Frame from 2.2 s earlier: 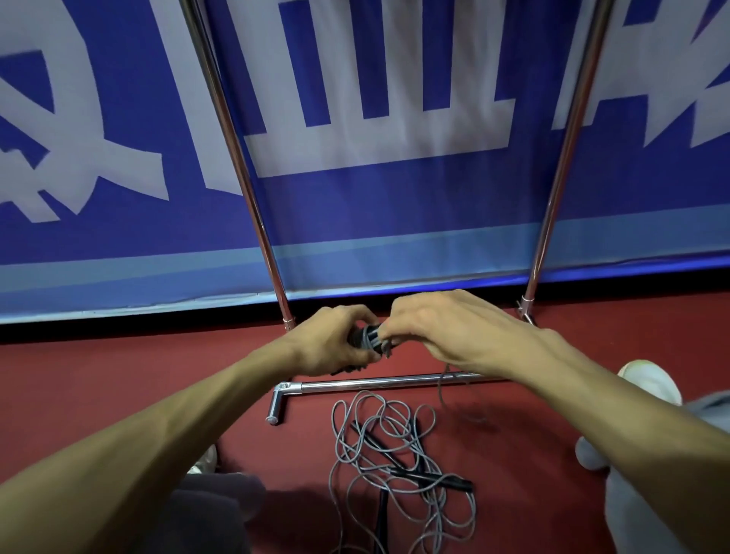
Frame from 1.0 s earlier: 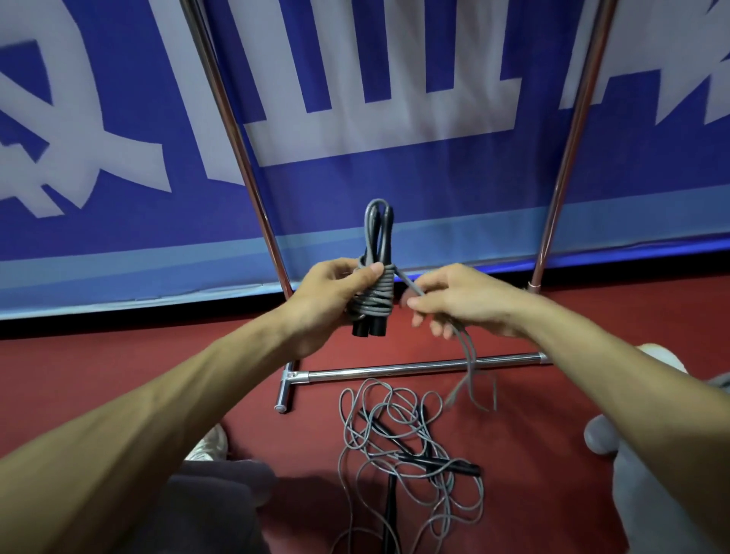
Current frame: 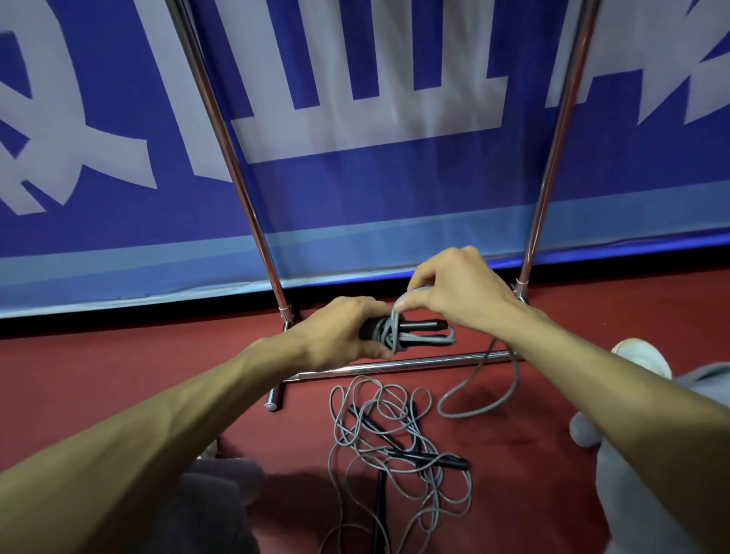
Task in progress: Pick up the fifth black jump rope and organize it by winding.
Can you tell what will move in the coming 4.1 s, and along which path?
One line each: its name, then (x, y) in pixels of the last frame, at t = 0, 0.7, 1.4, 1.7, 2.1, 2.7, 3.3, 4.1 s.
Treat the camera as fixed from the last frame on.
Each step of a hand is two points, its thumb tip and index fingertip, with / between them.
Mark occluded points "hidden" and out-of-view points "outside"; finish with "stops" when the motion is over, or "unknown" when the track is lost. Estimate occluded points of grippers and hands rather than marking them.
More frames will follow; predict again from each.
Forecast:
coiled gray jump rope with black handles: (394, 331) (373, 296) (368, 296) (394, 332) (399, 318) (370, 298) (343, 279) (392, 323)
left hand: (393, 352)/(402, 323) (384, 284)/(389, 274) (380, 318)/(373, 287) (399, 357)/(411, 318) (424, 325)/(421, 321) (382, 274)/(386, 257) (355, 275)/(355, 255) (416, 334)/(414, 329)
right hand: (389, 303)/(407, 299) (406, 273)/(409, 292) (385, 323)/(389, 324) (392, 295)/(399, 290) (394, 280)/(407, 279) (400, 286)/(392, 286) (386, 316)/(411, 319) (389, 284)/(406, 291)

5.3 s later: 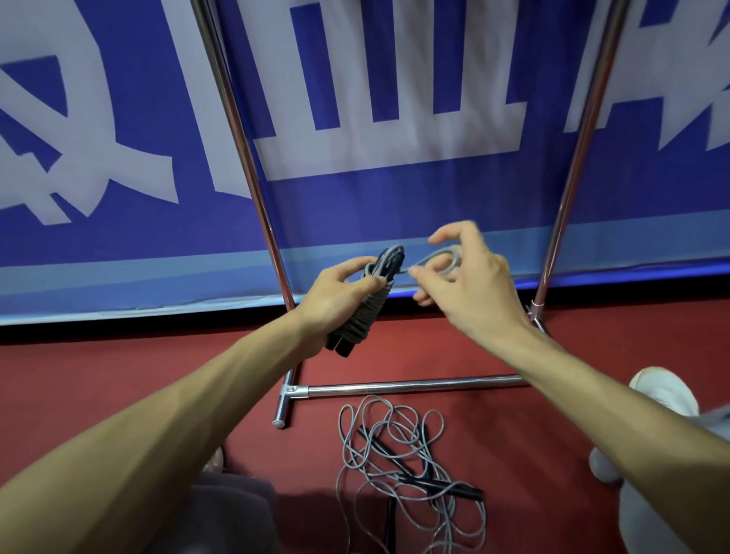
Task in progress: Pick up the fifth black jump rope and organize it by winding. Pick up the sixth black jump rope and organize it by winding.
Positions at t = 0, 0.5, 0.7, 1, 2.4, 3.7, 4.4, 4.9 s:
coiled gray jump rope with black handles: (365, 306) (384, 314) (402, 319) (401, 311) (382, 329) outside outside outside
left hand: (385, 275)/(390, 259) (403, 280)/(412, 271) (420, 285)/(431, 280) (412, 272)/(423, 275) (388, 311)/(403, 296) outside outside outside
right hand: (411, 266)/(431, 243) (426, 244)/(437, 207) (442, 233)/(441, 212) (445, 259)/(433, 230) (405, 217)/(403, 234) outside outside outside

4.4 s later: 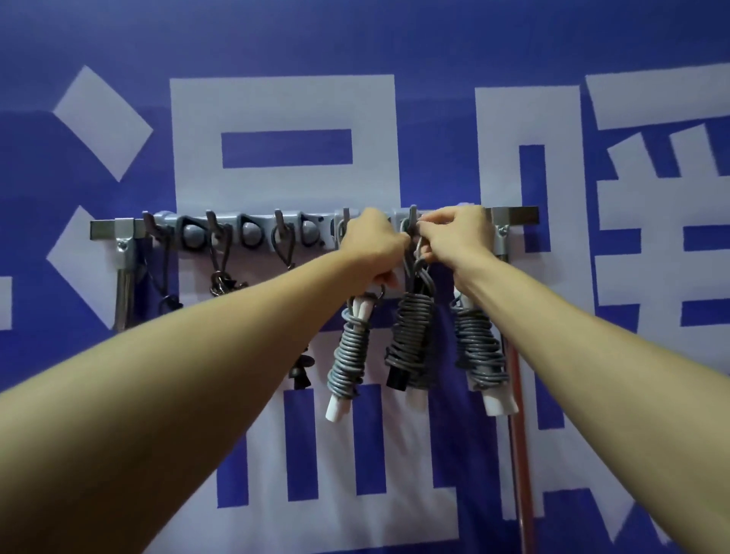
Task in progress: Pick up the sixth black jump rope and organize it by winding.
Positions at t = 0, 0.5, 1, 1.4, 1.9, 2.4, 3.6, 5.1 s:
left hand: (394, 243)/(397, 261) (362, 434)/(377, 438) outside outside unknown
right hand: (419, 227)/(413, 226) (431, 375)/(402, 358) outside outside unknown

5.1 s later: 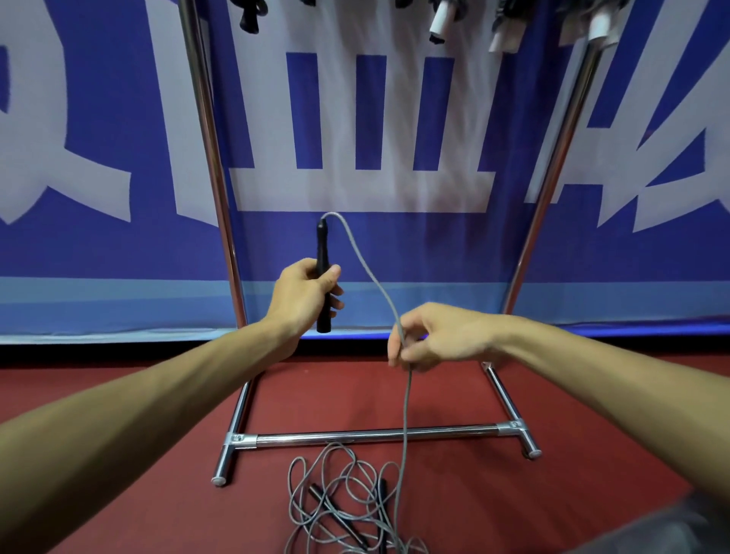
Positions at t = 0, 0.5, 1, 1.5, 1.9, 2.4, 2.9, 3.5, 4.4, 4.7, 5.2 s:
tangled gray jump rope with black handles: (365, 331) (413, 369) (397, 297) (371, 317) (400, 347) (376, 293) (345, 313) (413, 351) (390, 322) (388, 339) (409, 371)
left hand: (334, 266)/(335, 277) (422, 366)/(425, 368) (386, 245)/(388, 254) (378, 285)/(380, 288) (413, 340)/(411, 341) (367, 235)/(368, 238) (335, 251)/(340, 265) (413, 318)/(416, 316) (351, 237)/(358, 244) (376, 302)/(381, 296) (413, 335)/(412, 334)
right hand: (404, 356)/(389, 357) (452, 257)/(441, 249) (420, 335)/(396, 318) (411, 272)/(408, 266) (453, 240)/(451, 234) (413, 318)/(394, 312) (413, 295)/(406, 290) (450, 248)/(447, 245) (387, 342)/(383, 331) (418, 270)/(410, 262) (444, 251)/(437, 260)

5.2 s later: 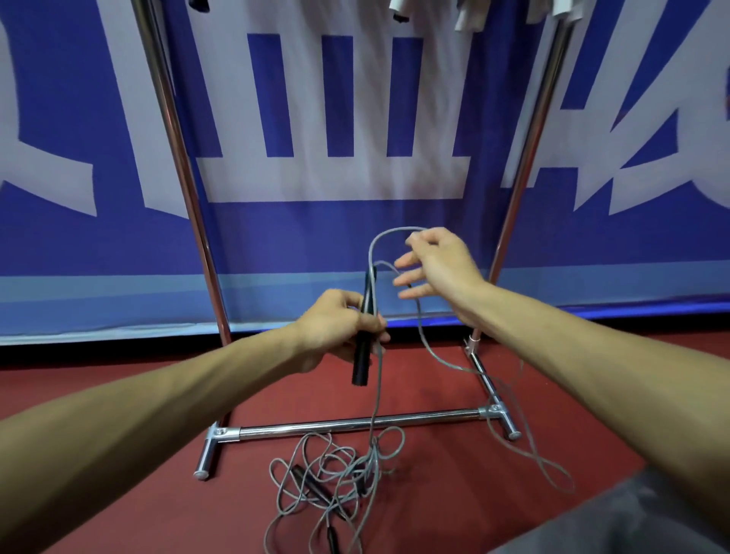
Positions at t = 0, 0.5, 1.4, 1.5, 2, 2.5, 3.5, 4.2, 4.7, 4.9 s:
tangled gray jump rope with black handles: (371, 360) (349, 319) (364, 366) (367, 353) (360, 373) (378, 397) (361, 387) (360, 378) (383, 362) (386, 359)
left hand: (383, 324)/(381, 322) (350, 223)/(350, 228) (373, 303)/(374, 303) (368, 270)/(368, 272) (311, 191)/(316, 197) (389, 365)/(390, 359) (329, 258)/(329, 262) (333, 193)/(337, 201) (376, 323)/(378, 330) (387, 312)/(393, 323)
right hand: (413, 238)/(406, 247) (342, 338)/(349, 338) (407, 241)/(393, 261) (399, 280)/(384, 282) (372, 322)/(368, 323) (412, 233)/(405, 229) (396, 387)/(380, 372) (370, 351)/(384, 361) (392, 276)/(395, 297) (392, 271)/(396, 289)

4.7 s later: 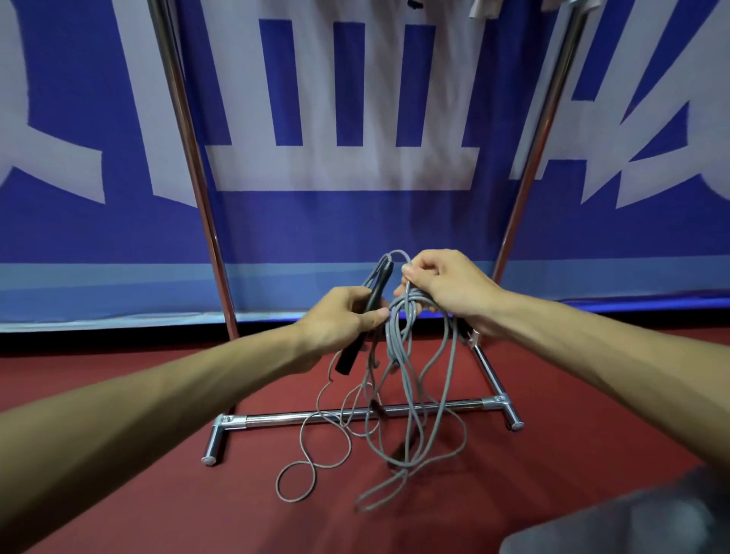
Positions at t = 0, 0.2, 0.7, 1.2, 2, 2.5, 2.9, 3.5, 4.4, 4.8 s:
tangled gray jump rope with black handles: (394, 348) (397, 346) (406, 347) (372, 340) (396, 344) (413, 345) (369, 343) (370, 366) (406, 371) (410, 377)
left hand: (387, 310)/(389, 317) (398, 299)/(405, 310) (411, 295)/(416, 314) (350, 306)/(348, 328) (381, 280)/(387, 291) (426, 299)/(419, 315) (371, 268)/(371, 282) (386, 239)/(384, 258) (417, 334)/(415, 341) (425, 318)/(431, 324)
right hand: (404, 264)/(407, 284) (404, 259)/(408, 277) (410, 258)/(413, 270) (414, 259)/(414, 276) (431, 223)/(424, 243) (439, 233)/(432, 254) (389, 295)/(403, 319) (404, 328)/(404, 315) (455, 196)/(451, 206) (454, 211)/(450, 219)

